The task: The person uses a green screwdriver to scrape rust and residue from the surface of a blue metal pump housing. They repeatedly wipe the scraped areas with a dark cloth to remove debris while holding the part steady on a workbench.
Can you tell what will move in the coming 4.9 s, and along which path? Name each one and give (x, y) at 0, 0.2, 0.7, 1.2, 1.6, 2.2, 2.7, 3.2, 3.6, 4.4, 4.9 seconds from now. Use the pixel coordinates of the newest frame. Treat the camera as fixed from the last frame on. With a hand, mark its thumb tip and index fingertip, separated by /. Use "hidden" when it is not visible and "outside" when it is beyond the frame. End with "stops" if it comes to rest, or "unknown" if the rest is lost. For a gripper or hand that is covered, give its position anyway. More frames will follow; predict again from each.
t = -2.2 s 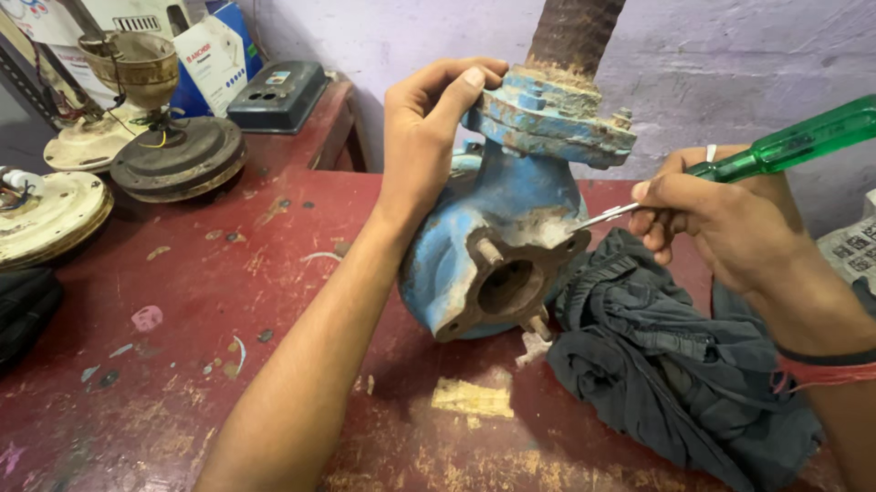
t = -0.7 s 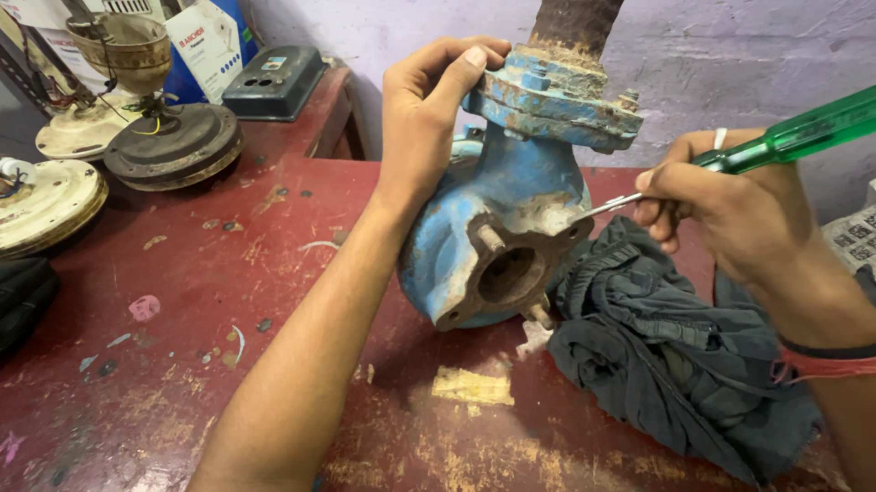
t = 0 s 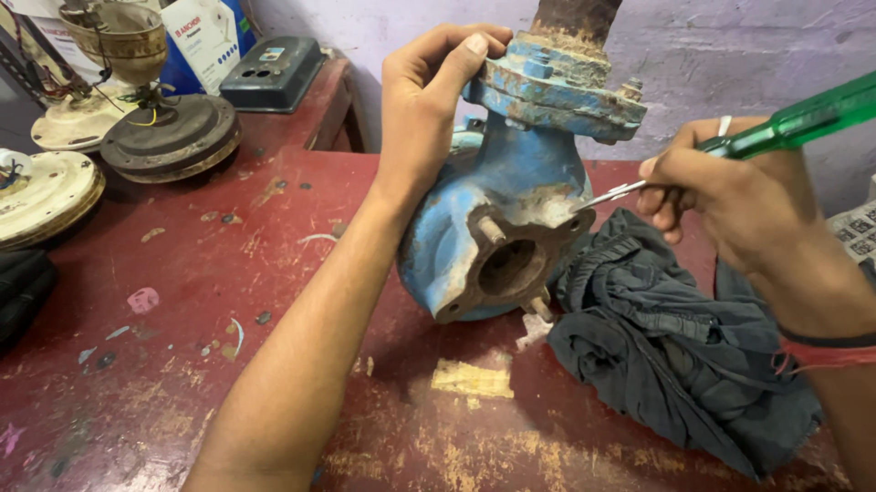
green-handled screwdriver: (756, 141) (760, 138) (753, 148) (746, 152) (758, 140) (757, 141) (755, 138) (743, 143) (742, 146) (749, 150) (748, 158)

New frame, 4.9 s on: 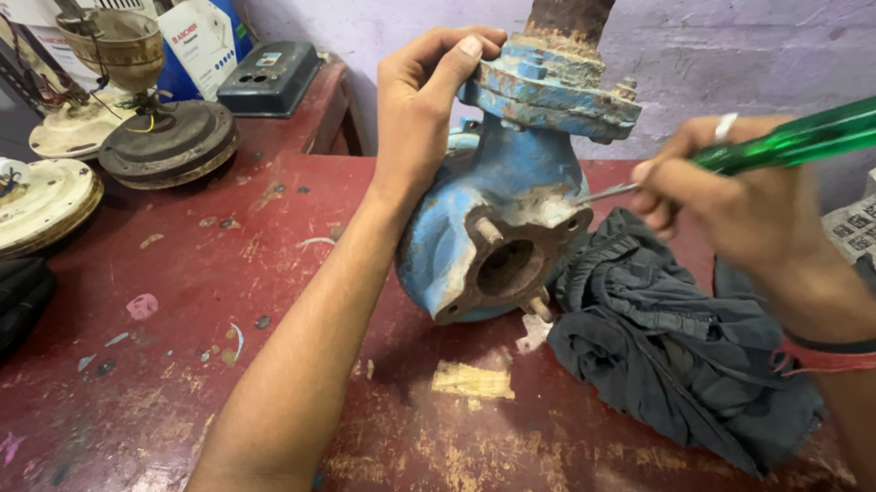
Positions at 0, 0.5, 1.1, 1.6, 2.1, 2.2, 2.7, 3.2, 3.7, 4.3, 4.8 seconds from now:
green-handled screwdriver: (739, 157) (741, 211) (650, 294) (617, 302) (631, 300) (643, 289) (623, 304) (638, 306) (644, 301) (658, 286) (665, 281)
right hand: (652, 163)/(644, 189) (642, 202)/(646, 202) (610, 284)/(593, 246) (578, 278)/(572, 254) (576, 262)/(587, 258) (575, 250)/(600, 253) (558, 250)/(581, 262) (565, 251)/(584, 254) (566, 252)/(581, 257) (565, 250)/(581, 247) (567, 248)/(581, 245)

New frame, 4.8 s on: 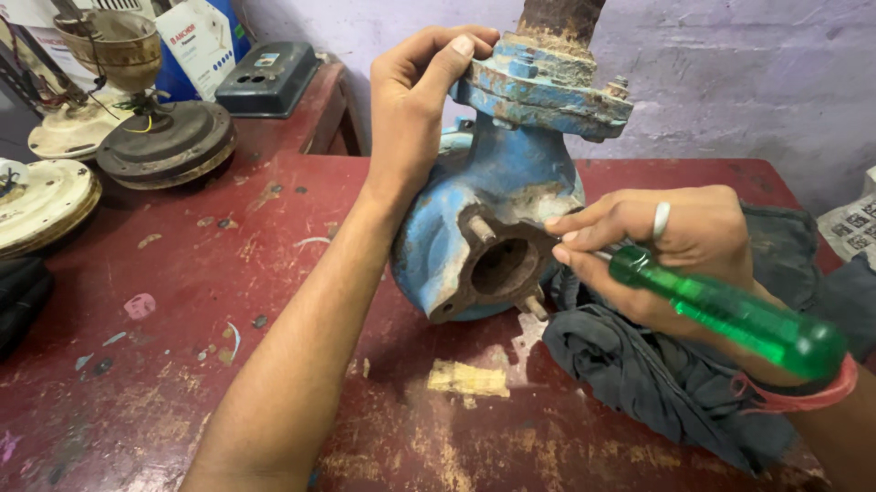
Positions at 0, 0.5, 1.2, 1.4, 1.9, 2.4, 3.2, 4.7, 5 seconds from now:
green-handled screwdriver: (657, 279) (646, 264) (622, 291) (637, 297) (647, 267) (702, 182) (687, 166) (674, 141) (686, 130)
right hand: (560, 246)/(574, 243) (553, 241)/(561, 230) (557, 269)/(553, 245) (563, 262)/(560, 252) (578, 244)/(576, 240) (614, 185)/(611, 189) (616, 185)/(610, 195) (602, 168)/(604, 184) (611, 147)/(608, 167)

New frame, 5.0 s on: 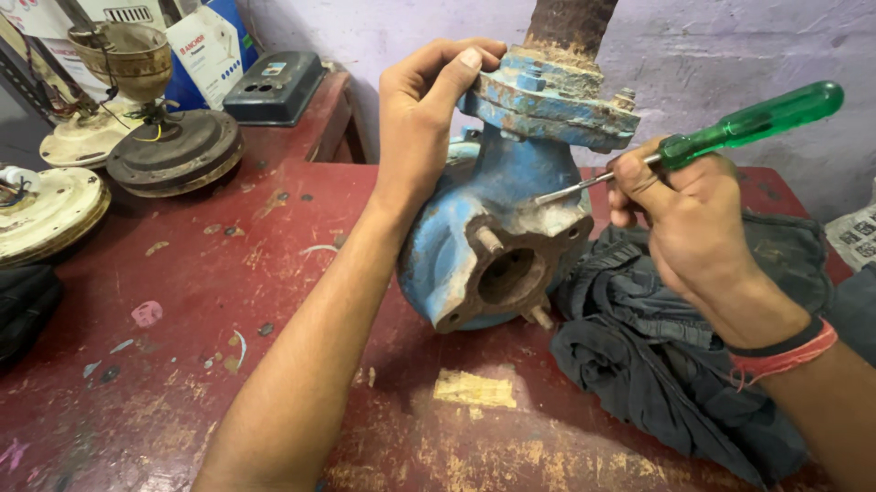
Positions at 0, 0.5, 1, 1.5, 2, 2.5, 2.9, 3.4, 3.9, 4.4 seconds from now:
green-handled screwdriver: (691, 146) (694, 146) (686, 145) (717, 210) (697, 201) (679, 211) (711, 216) (679, 178) (749, 165) (722, 213)
left hand: (472, 58)/(493, 66) (470, 59)/(493, 67) (471, 58)/(495, 66) (475, 61)/(496, 68) (474, 59)/(495, 66) (475, 60)/(496, 67) (475, 61)/(498, 68) (475, 60)/(496, 69) (483, 68)/(496, 65) (641, 252)/(665, 205)
right hand: (616, 163)/(614, 182) (618, 166)/(612, 183) (624, 165)/(620, 183) (636, 223)/(620, 215) (628, 218)/(619, 210) (613, 221)/(605, 209) (628, 222)/(627, 225) (623, 188)/(617, 194) (642, 217)/(647, 199) (624, 241)/(618, 220)

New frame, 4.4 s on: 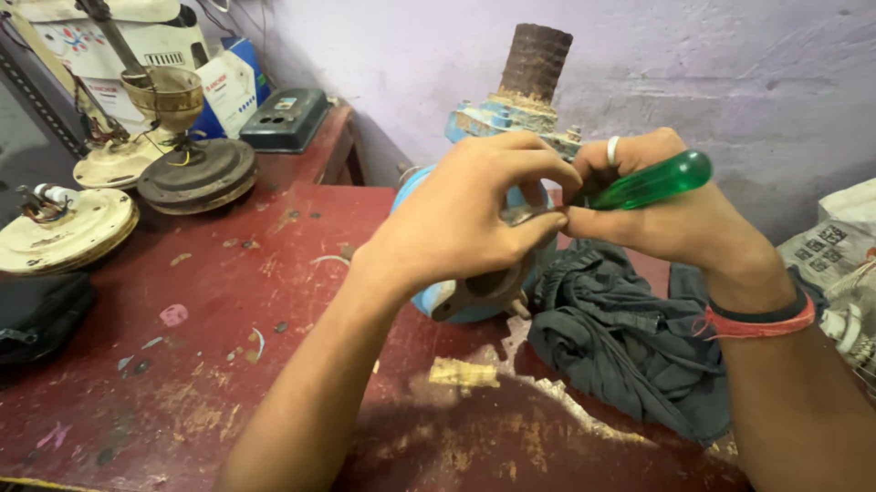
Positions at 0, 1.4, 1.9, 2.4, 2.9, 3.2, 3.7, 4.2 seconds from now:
green-handled screwdriver: (619, 195) (525, 167) (453, 161) (446, 167) (437, 160) (448, 160) (428, 158) (448, 163)
left hand: (564, 220)/(576, 188) (512, 218)/(514, 205) (483, 205)/(484, 191) (490, 208)/(486, 195) (483, 198)/(478, 190) (486, 200)/(483, 187) (477, 198)/(467, 189) (481, 201)/(478, 189)
right hand: (563, 221)/(559, 207) (512, 196)/(505, 155) (632, 109)/(630, 121) (592, 197)/(595, 205) (588, 210)/(596, 220) stops

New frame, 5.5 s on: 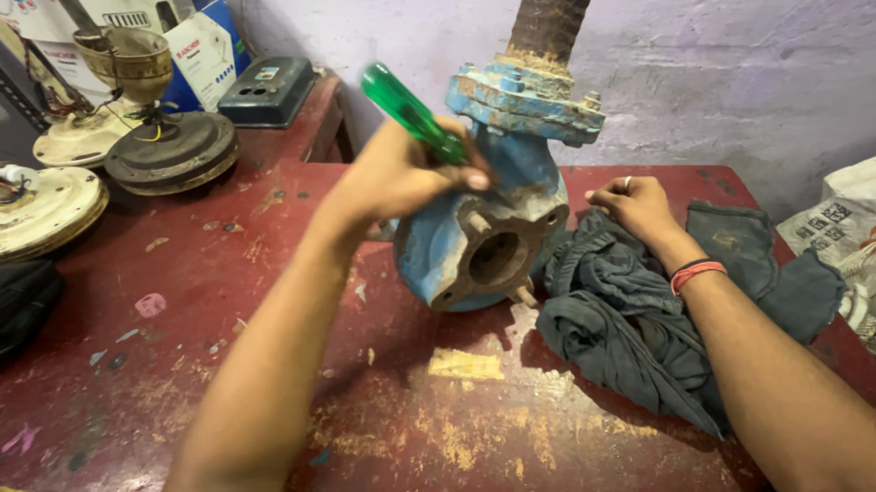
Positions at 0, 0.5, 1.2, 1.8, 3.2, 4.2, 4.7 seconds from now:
green-handled screwdriver: (435, 137) (450, 142) (457, 144) (440, 134) (455, 137) (431, 126) (450, 140)

